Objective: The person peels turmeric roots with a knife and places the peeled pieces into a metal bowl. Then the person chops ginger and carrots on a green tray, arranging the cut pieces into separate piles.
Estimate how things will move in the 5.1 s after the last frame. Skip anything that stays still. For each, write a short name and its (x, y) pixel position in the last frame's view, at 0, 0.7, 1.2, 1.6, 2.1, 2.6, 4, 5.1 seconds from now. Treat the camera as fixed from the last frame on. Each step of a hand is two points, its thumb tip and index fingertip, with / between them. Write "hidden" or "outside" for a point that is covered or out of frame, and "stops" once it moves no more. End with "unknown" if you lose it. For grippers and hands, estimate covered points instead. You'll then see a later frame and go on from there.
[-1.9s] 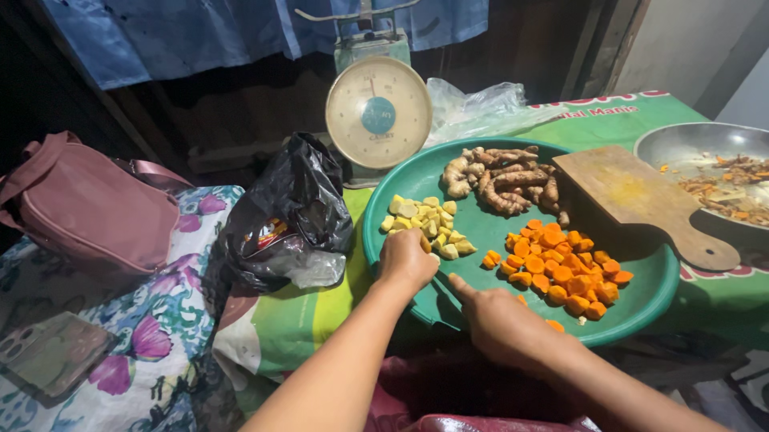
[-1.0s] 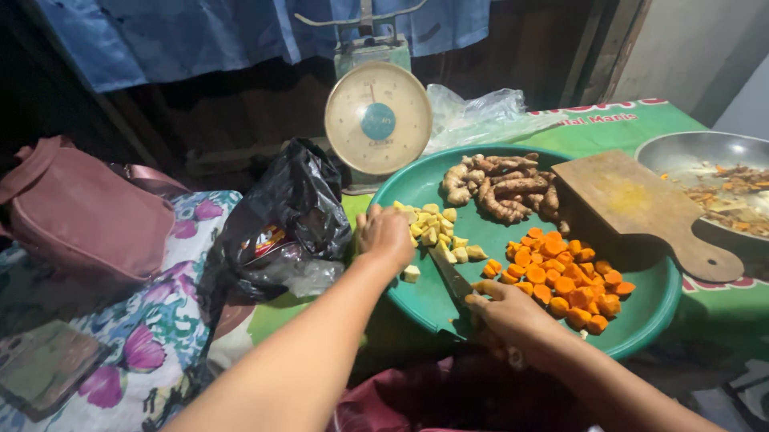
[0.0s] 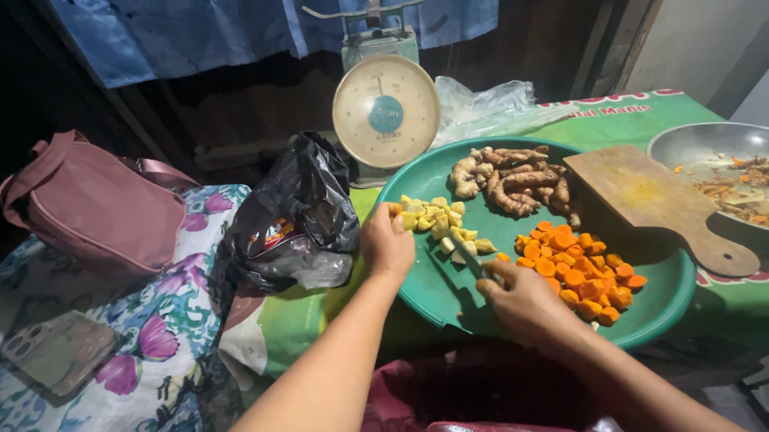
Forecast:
metal kitchen knife: (487, 278) (457, 272) (472, 259) (507, 282) (504, 280) (560, 285) (487, 282) (470, 294)
pile of chopped yellow ginger: (437, 224) (424, 226) (422, 224) (419, 224) (423, 222) (418, 218) stops
small peeled ginger chunk: hidden hidden hidden hidden hidden (435, 236) (452, 256) (449, 260)
left hand: (400, 219)/(398, 211) (401, 223)/(397, 215) (400, 223)/(397, 214) (397, 221)/(395, 210) (404, 224)/(404, 212) (444, 259)/(444, 256) (450, 254)/(440, 252) (438, 257)/(436, 253)
right hand: (478, 281)/(471, 270) (449, 273)/(445, 264) (458, 255)/(455, 239) (518, 290)/(504, 269) (509, 287)/(501, 278) (558, 302)/(541, 289) (492, 294)/(484, 270) (497, 330)/(473, 276)

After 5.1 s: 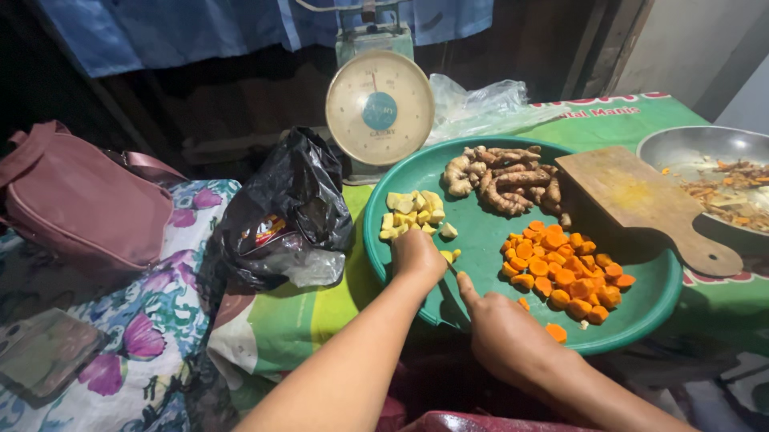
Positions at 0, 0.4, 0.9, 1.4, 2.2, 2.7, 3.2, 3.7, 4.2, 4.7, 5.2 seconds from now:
metal kitchen knife: (465, 290) (463, 286) hidden hidden (476, 272) (481, 287) (483, 291) (490, 271) (464, 279) (508, 279) (504, 289)
small peeled ginger chunk: (443, 257) (444, 257) (445, 256) (452, 251) (439, 237) (445, 233) (452, 240) (450, 235) hidden hidden hidden
left hand: (433, 254)/(431, 250) (435, 254)/(430, 250) (438, 254)/(431, 249) (442, 257)/(442, 256) (444, 244)/(440, 237) (454, 246)/(456, 239) (461, 249)/(456, 245) (463, 242)/(464, 246) (415, 230)/(403, 207) (405, 220)/(400, 194) (441, 259)/(436, 237)
right hand: (491, 326)/(468, 272) (484, 316)/(462, 264) (473, 298)/(455, 255) (471, 289)/(448, 249) (472, 277)/(466, 250) (465, 251)/(454, 251) (468, 246)/(464, 256) (470, 232)/(467, 244) (431, 231)/(426, 241) (479, 255)/(475, 254) (479, 269)/(467, 267)

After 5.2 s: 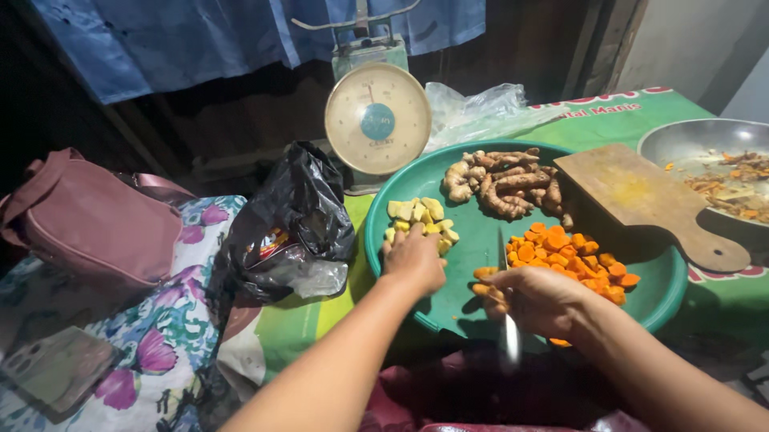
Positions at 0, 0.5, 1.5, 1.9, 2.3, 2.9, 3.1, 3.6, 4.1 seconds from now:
metal kitchen knife: (505, 294) (499, 297) (499, 298) (497, 298) (494, 282) (478, 272) (476, 273) hidden hidden
pile of chopped yellow ginger: (421, 223) (439, 238) (410, 237) stops
large peeled ginger piece: hidden hidden (450, 202) (431, 195) (421, 234) stops
left hand: (442, 266)/(436, 245) (429, 217)/(433, 210) (439, 224)/(446, 211) (435, 189)/(434, 185) (433, 234)/(434, 231) (426, 238)/(427, 230) (425, 242)/(426, 229) (431, 246)/(432, 236) (429, 248)/(434, 234)
right hand: (480, 275)/(468, 274) (478, 268)/(468, 279) (475, 273)/(464, 285) (478, 270)/(464, 284) (490, 249)/(467, 268) (435, 237)/(444, 213) (434, 241)/(436, 210) (432, 237)/(439, 229) (429, 237)/(438, 228)

